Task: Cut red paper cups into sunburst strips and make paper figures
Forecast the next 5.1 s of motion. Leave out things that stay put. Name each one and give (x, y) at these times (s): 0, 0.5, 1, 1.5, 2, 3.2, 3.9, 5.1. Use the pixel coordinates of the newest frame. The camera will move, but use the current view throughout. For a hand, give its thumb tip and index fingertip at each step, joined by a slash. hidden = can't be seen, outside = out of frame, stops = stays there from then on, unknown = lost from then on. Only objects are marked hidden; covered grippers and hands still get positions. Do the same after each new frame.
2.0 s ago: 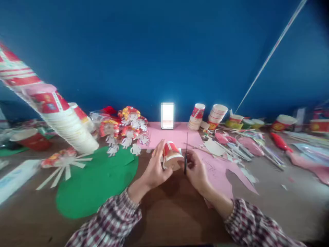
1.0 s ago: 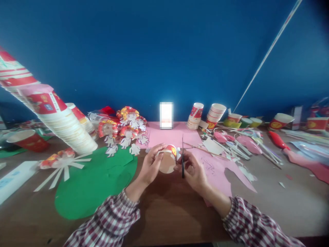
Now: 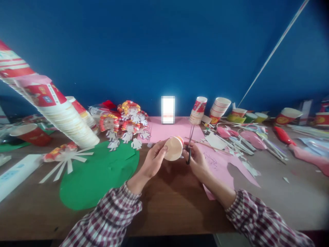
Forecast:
red and white paper cup: (174, 148) (173, 148) (171, 150) (163, 147) (155, 143) (150, 139) (154, 139) (158, 142)
black-handled scissors: (190, 148) (190, 148) (188, 149) (186, 150) (183, 151) (175, 158) (172, 167) (172, 165)
left hand: (167, 146)/(172, 139) (167, 145)/(171, 141) (165, 145)/(166, 138) (157, 137)/(166, 139) (148, 136)/(159, 136) (144, 133)/(147, 132) (150, 135)/(153, 136) (158, 139)/(159, 137)
right hand: (181, 150)/(183, 144) (182, 151)/(183, 143) (181, 153)/(180, 143) (180, 154)/(181, 144) (178, 155)/(184, 158) (174, 165)/(172, 157) (169, 177)/(169, 167) (168, 175)/(169, 167)

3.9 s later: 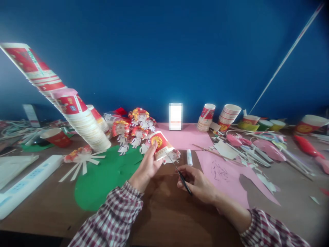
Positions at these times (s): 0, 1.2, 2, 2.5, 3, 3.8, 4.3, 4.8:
red and white paper cup: (161, 145) (166, 148) (168, 148) stops
left hand: (158, 141)/(161, 142) (166, 145)/(166, 143) stops
right hand: (176, 185)/(176, 174) (176, 183)/(176, 174) (177, 180)/(177, 172) stops

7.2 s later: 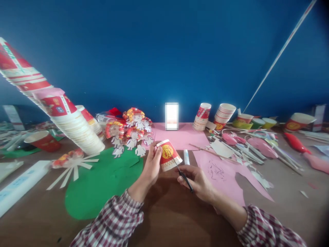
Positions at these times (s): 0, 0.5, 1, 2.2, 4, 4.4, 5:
red and white paper cup: hidden (169, 155) hidden (171, 157) (155, 146) (158, 148) (163, 151)
right hand: (177, 179)/(175, 173) (176, 178)/(174, 172) (178, 178)/(175, 172) (179, 175)/(179, 173) (175, 186)/(174, 176) stops

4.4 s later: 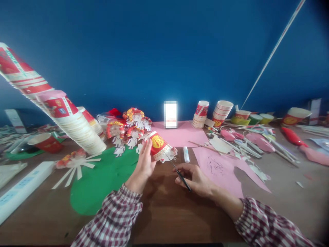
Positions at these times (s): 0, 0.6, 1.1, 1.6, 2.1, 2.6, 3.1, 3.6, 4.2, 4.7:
red and white paper cup: (158, 146) (163, 148) (163, 148) (163, 148) (163, 148) (163, 148) (165, 149) (166, 150) (166, 150) (169, 152)
right hand: (174, 182)/(173, 174) (175, 180)/(174, 173) (174, 180)/(173, 172) (175, 179)/(173, 171) (175, 178)/(174, 173) (174, 176)/(174, 172) (174, 177)/(174, 170) (175, 176)/(174, 170) stops

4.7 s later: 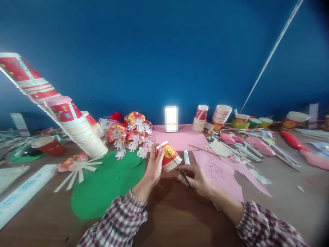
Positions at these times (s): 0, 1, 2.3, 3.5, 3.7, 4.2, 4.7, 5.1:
red and white paper cup: (169, 156) (171, 158) (155, 149) (157, 148) (157, 147) (154, 148) (156, 146) (162, 148)
left hand: (163, 148)/(163, 146) (165, 150)/(164, 147) (148, 142)/(150, 140) (149, 141)/(155, 140) (149, 141)/(154, 139) (145, 141)/(154, 142) (149, 142)/(155, 141) (156, 143)/(158, 141)
right hand: (176, 178)/(174, 173) (176, 177)/(176, 175) (176, 179)/(176, 174) (177, 177)/(176, 172) (178, 175)/(177, 171) (175, 184)/(175, 175) stops

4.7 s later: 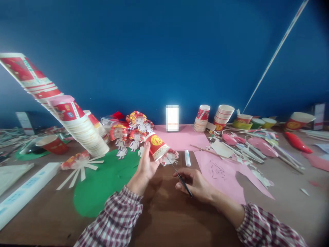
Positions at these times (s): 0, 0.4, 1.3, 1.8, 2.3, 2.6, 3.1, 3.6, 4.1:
red and white paper cup: (157, 146) (163, 148) (165, 149) stops
left hand: (150, 141)/(156, 140) (157, 143)/(159, 141) (159, 144)/(164, 143) (160, 145)/(164, 142) (161, 145)/(165, 142) (160, 145)/(164, 142) (161, 146)/(162, 140) stops

